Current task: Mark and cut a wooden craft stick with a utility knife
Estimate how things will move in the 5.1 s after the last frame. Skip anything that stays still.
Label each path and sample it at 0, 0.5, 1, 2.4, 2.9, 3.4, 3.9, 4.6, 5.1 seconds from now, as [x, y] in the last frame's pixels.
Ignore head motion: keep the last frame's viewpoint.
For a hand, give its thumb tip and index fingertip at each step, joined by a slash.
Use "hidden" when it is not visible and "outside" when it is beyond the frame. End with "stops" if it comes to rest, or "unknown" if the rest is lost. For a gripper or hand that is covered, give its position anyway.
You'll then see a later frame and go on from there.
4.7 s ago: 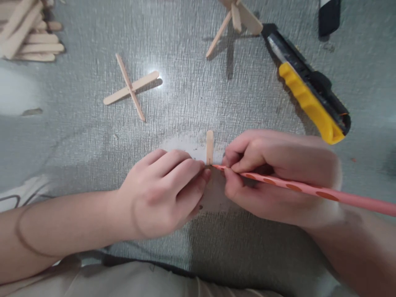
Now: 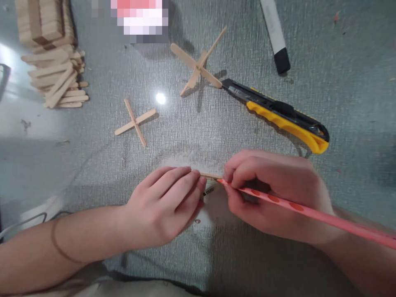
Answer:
pink pencil: [303, 210] [300, 213] [295, 209] [286, 205] [288, 204] [294, 209] [294, 215] [293, 214] [289, 209]
left hand: [198, 195]/[204, 182] [199, 193]/[203, 183] [199, 192]/[201, 184] [199, 191]/[198, 184] stops
right hand: [229, 180]/[238, 194] [225, 177]/[238, 192] [224, 178]/[241, 194] [220, 177]/[234, 195] [219, 174]/[232, 191] [224, 177]/[231, 195] [225, 181]/[231, 198] stops

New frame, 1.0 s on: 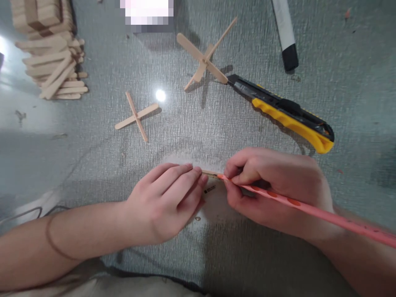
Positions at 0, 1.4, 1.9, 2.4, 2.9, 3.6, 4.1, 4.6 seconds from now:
pink pencil: [303, 208] [293, 204] [296, 203] [303, 208] [301, 214] [300, 213] [296, 208] [295, 205]
right hand: [228, 175]/[247, 191] [224, 174]/[239, 193] [223, 171]/[237, 189] [228, 175]/[236, 192] [229, 178]/[235, 195] [228, 178]/[236, 197] [228, 178]/[237, 195] [226, 177]/[233, 196]

